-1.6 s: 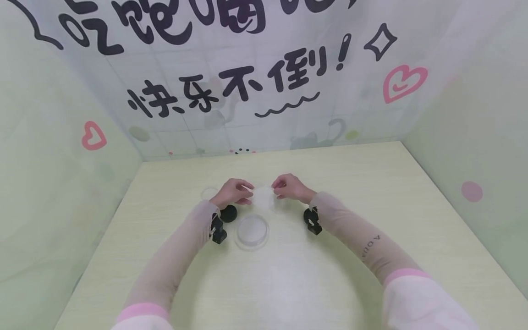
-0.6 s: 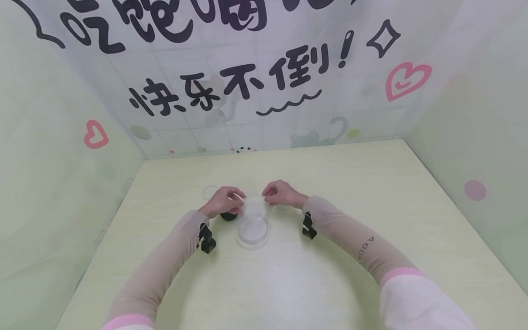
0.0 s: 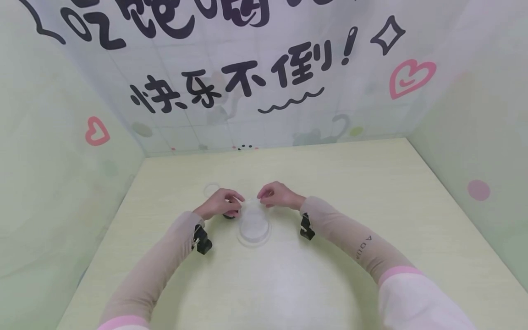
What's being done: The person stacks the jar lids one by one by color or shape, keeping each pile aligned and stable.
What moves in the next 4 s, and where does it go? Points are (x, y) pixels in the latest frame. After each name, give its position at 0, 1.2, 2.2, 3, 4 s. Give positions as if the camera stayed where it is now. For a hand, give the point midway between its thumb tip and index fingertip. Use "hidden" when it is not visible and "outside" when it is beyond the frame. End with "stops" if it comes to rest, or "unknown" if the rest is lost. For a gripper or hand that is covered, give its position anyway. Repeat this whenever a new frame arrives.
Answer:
clear round plastic lid: (253, 212) (254, 223) stops
left hand: (243, 205) (244, 216) (246, 217) (251, 196) (268, 190)
right hand: (261, 201) (261, 212) (263, 213) (271, 191) (285, 184)

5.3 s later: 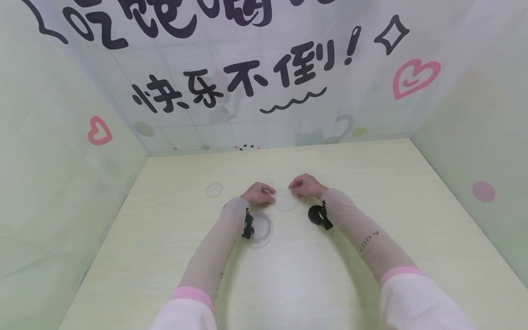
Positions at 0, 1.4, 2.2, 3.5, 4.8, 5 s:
clear round plastic lid: (285, 200) (267, 202) (255, 216) (255, 224) stops
left hand: (276, 198) (258, 195) (245, 208) (245, 219) (224, 199) (221, 197)
right hand: (293, 191) (275, 192) (263, 206) (263, 216) (250, 199) (246, 198)

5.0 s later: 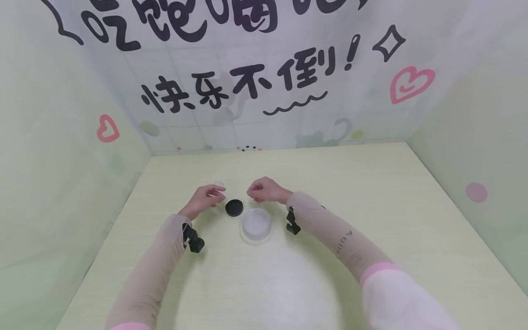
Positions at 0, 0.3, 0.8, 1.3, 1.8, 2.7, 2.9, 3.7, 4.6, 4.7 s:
small clear plastic lid: (218, 185) (218, 185) (218, 185) (218, 185) (215, 188) (218, 188) (220, 188) (234, 189) (247, 191) (246, 192)
left hand: (225, 195) (218, 190) (207, 189) (205, 190) (207, 189) (212, 189) (213, 190) (227, 190) (240, 191) (240, 191)
right hand: (249, 195) (240, 192) (230, 187) (228, 186) (226, 188) (227, 187) (227, 187) (242, 189) (255, 188) (255, 188)

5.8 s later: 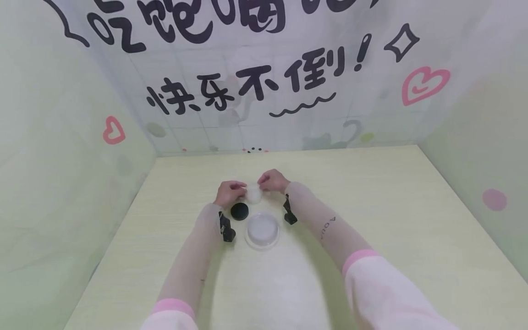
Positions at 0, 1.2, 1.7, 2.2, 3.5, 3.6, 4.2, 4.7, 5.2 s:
small clear plastic lid: (253, 193) (257, 205) (260, 216) (263, 222) stops
left hand: (247, 189) (250, 199) (254, 209) (255, 215) (253, 214) (252, 211) (262, 194) (297, 194) (318, 204)
right hand: (260, 187) (262, 197) (265, 208) (267, 214) (266, 213) (266, 209) (284, 193) (309, 191) (325, 199)

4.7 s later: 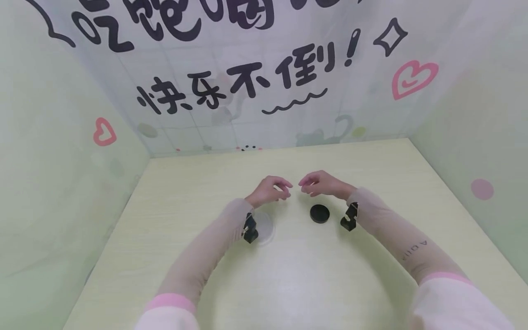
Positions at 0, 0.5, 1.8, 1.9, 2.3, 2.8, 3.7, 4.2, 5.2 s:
black jar lid: (319, 214) (319, 214) (319, 213) (319, 214) (318, 214) (317, 214) (300, 199) (281, 196) (241, 196)
left hand: (291, 191) (311, 200) (316, 210) (316, 209) (315, 210) (314, 208) (297, 194) (277, 190) (235, 191)
right hand: (302, 188) (319, 194) (323, 208) (323, 208) (323, 208) (322, 208) (307, 194) (289, 190) (248, 191)

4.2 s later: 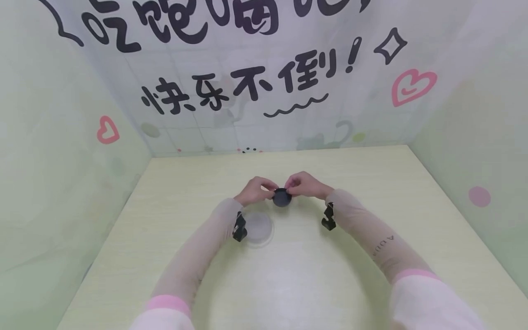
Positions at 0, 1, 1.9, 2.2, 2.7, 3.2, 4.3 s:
black jar lid: (281, 197) (241, 196) (234, 204) stops
left hand: (277, 192) (236, 192) (228, 200) (226, 201) (227, 203) (228, 204) (222, 200)
right hand: (289, 192) (248, 191) (240, 198) (238, 200) (239, 201) (240, 202) (246, 198)

